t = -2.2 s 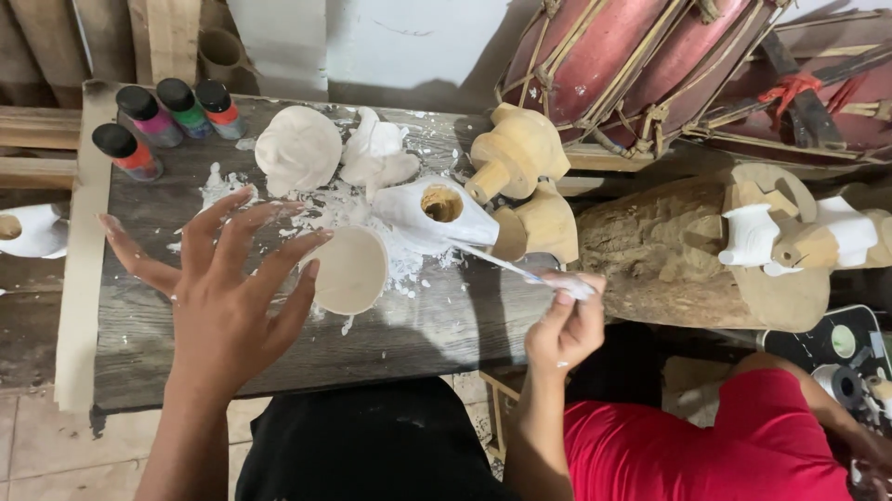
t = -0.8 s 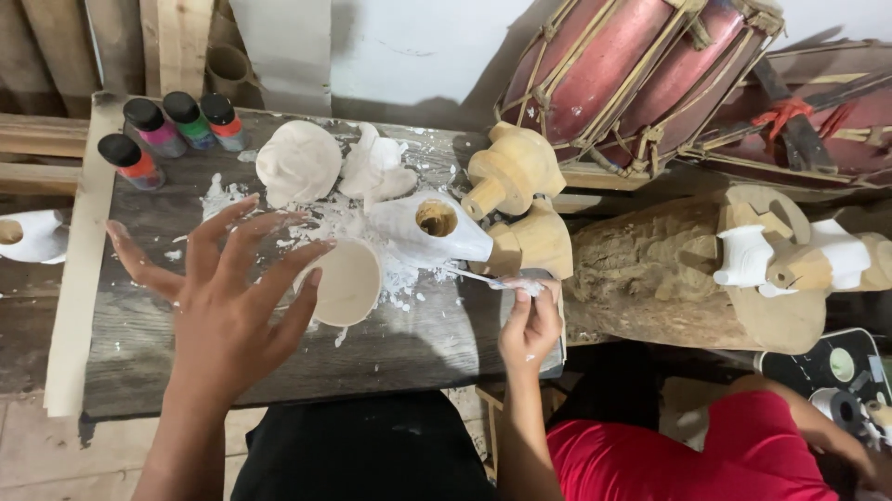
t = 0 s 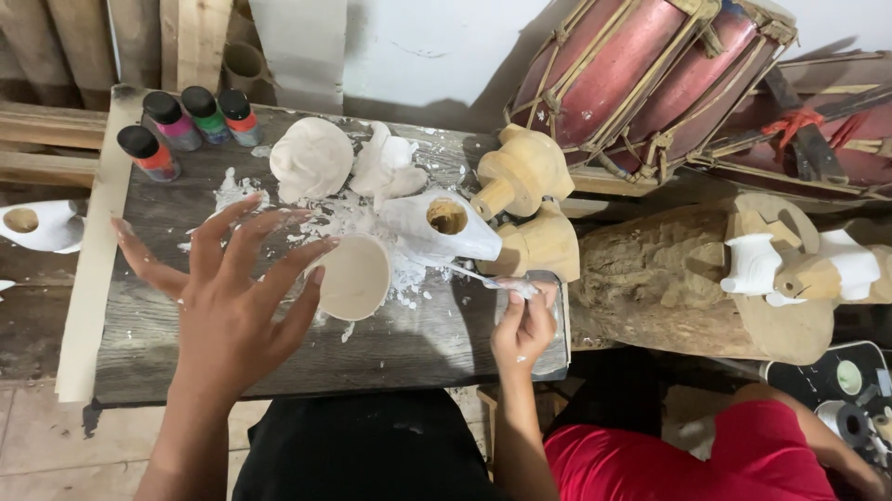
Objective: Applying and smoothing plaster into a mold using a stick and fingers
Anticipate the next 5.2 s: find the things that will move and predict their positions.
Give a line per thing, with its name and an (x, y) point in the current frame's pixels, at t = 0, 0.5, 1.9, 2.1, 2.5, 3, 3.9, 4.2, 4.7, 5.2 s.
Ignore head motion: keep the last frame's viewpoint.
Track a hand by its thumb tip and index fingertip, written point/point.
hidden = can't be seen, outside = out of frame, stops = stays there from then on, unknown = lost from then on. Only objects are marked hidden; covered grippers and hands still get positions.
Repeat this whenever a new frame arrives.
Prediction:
white plaster-coated wooden torso piece with a hole: (438, 227) (438, 227) (471, 243) (469, 245) (472, 247) (461, 241) (456, 259) (449, 251) (436, 244) (448, 214)
thin plaster-covered applicator stick: (477, 276) (471, 279) hidden hidden hidden hidden (578, 339) (580, 344) (578, 346) (577, 330)
left hand: (314, 264)/(328, 243) (302, 264)/(313, 242) (495, 231)/(430, 238) (515, 216)/(423, 244) (543, 213)/(423, 267) (517, 207)/(426, 250) (530, 233)/(423, 268) (512, 210)/(410, 259) (497, 223)/(422, 235) (523, 242)/(420, 265)
right hand: (519, 293)/(502, 284) (516, 297)/(499, 288) (460, 351)/(444, 320) (504, 355)/(485, 345) (565, 351)/(533, 327) (584, 347)/(548, 316) (595, 337)/(566, 307) (600, 339)/(572, 309) (594, 342)/(565, 312) (590, 328)/(562, 299)

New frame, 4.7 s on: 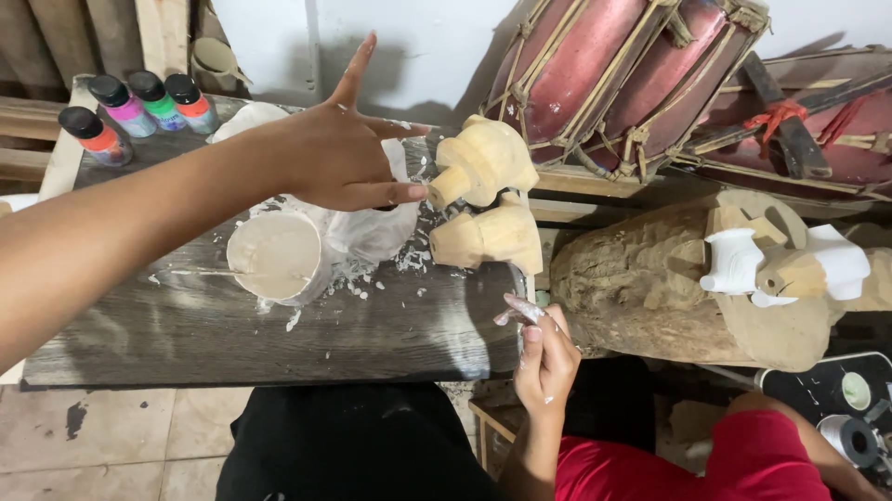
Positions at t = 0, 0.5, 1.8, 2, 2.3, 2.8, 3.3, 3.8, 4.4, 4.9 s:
white plaster-coated wooden torso piece with a hole: (374, 225) (382, 194) (388, 202) (391, 197) (394, 204) (363, 216) (366, 205) stops
left hand: (422, 197)/(355, 215) (449, 217)/(344, 242) (389, 222)/(363, 209) (387, 213)/(360, 205) (385, 212)/(364, 213) (353, 187)/(354, 212) (223, 167)/(227, 135) (181, 241)/(164, 199) (204, 289)/(195, 247) (204, 277)/(196, 260)
right hand: (533, 328)/(510, 299) (530, 313)/(507, 285) (507, 304)/(485, 282) (483, 302)/(461, 279) (462, 306)/(445, 280) (399, 319)/(386, 303) (345, 325)/(341, 316) (297, 289)/(312, 286) (303, 278)/(310, 269) (278, 275)/(279, 268)

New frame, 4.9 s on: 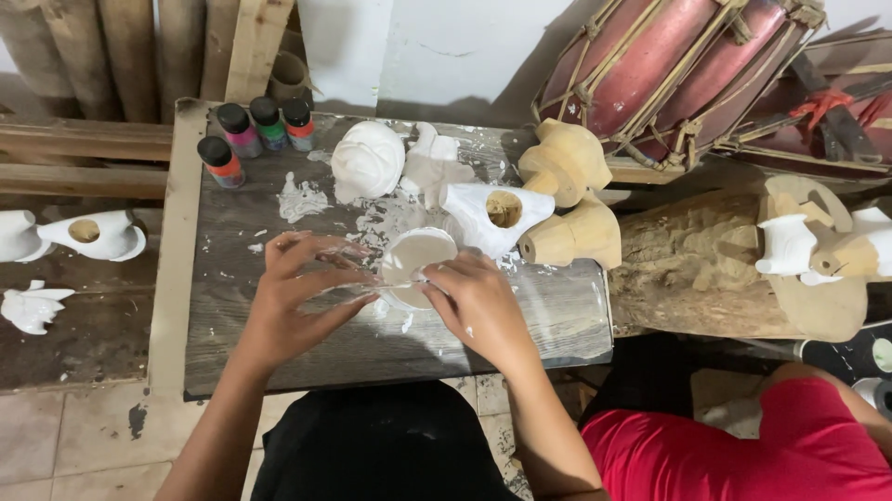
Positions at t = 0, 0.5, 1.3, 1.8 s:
thin plaster-covered applicator stick: hidden (473, 283) (545, 269) (519, 278)
right hand: (423, 286)/(420, 279) (452, 268)/(449, 266) (601, 290)/(588, 288) (571, 299)/(560, 297)

